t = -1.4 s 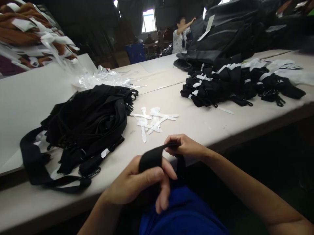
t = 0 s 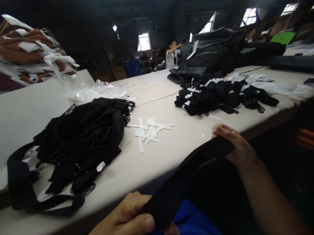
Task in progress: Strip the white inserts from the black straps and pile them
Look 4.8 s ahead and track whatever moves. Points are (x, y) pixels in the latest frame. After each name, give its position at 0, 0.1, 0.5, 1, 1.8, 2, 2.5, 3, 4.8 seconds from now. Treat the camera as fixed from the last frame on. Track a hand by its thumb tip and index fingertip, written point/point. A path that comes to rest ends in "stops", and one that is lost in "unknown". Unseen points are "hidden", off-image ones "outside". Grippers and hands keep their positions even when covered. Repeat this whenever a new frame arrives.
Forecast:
black webbing strap: (184, 175) (167, 172) (152, 158) (156, 163) (157, 154) (185, 171) (181, 157) (145, 133) hidden
left hand: (156, 216)/(168, 232) (138, 205)/(152, 210) (151, 143)/(150, 125) (149, 134)/(145, 114) (158, 169)/(172, 162) (194, 225)/(202, 212) (185, 173)/(174, 145) (146, 132)/(146, 132) unknown
right hand: (215, 128)/(215, 135) (198, 136)/(196, 146) (166, 186)/(158, 177) (162, 169)/(155, 181) (169, 159)/(166, 164) (182, 142)/(179, 138) (178, 138)/(175, 135) (164, 121)/(160, 115) (151, 128)/(146, 121)

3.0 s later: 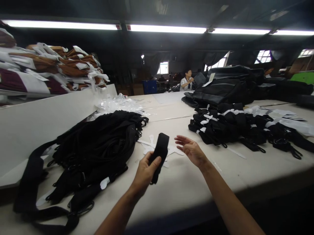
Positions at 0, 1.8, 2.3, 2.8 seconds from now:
black webbing strap: (159, 155) hidden hidden (154, 149)
right hand: (179, 145)/(175, 137) (163, 149)/(159, 141) (164, 150)/(158, 144) (158, 150)/(156, 150)

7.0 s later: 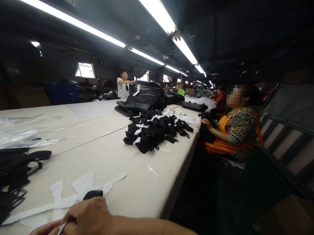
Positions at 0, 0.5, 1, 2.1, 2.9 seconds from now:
black webbing strap: (92, 196) (85, 203) outside hidden hidden
white paper strip: (61, 228) (59, 231) (52, 229) hidden hidden
right hand: (59, 232)/(59, 227) outside (65, 224)/(71, 234) (139, 134)/(137, 131) (129, 177)/(126, 181)

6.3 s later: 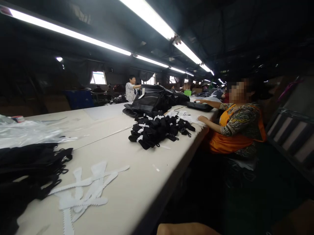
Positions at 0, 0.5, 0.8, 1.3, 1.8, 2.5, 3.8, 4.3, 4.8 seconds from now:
black webbing strap: hidden outside outside outside outside outside outside (144, 229) (165, 219)

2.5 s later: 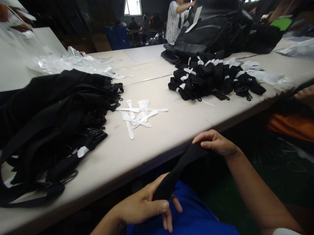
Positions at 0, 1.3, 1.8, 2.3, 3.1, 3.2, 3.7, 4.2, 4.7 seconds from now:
black webbing strap: (178, 170) (184, 156) (186, 152) (210, 155) (166, 143) (167, 138) (154, 130) (156, 133) (161, 141)
right hand: (200, 145)/(194, 144) (207, 146)/(201, 145) (205, 146)/(198, 142) (242, 121)/(233, 117) (194, 144)/(172, 129) (168, 151)/(163, 128) (162, 146)/(159, 153) (165, 174)/(150, 156) (165, 170)/(148, 154)

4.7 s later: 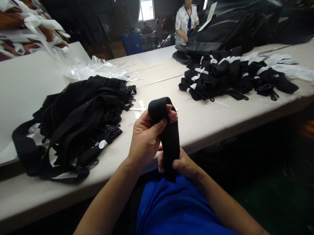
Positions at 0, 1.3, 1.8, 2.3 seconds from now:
black webbing strap: (169, 137) (196, 146) (140, 94) (158, 107)
white paper strip: hidden hidden (156, 109) (150, 109)
left hand: (171, 118)/(170, 107) (190, 165)/(184, 136) (142, 105)/(141, 102) (152, 114)/(153, 112)
right hand: (173, 165)/(157, 150) (189, 129)/(180, 127) (161, 108)/(163, 106) (150, 106)/(154, 108)

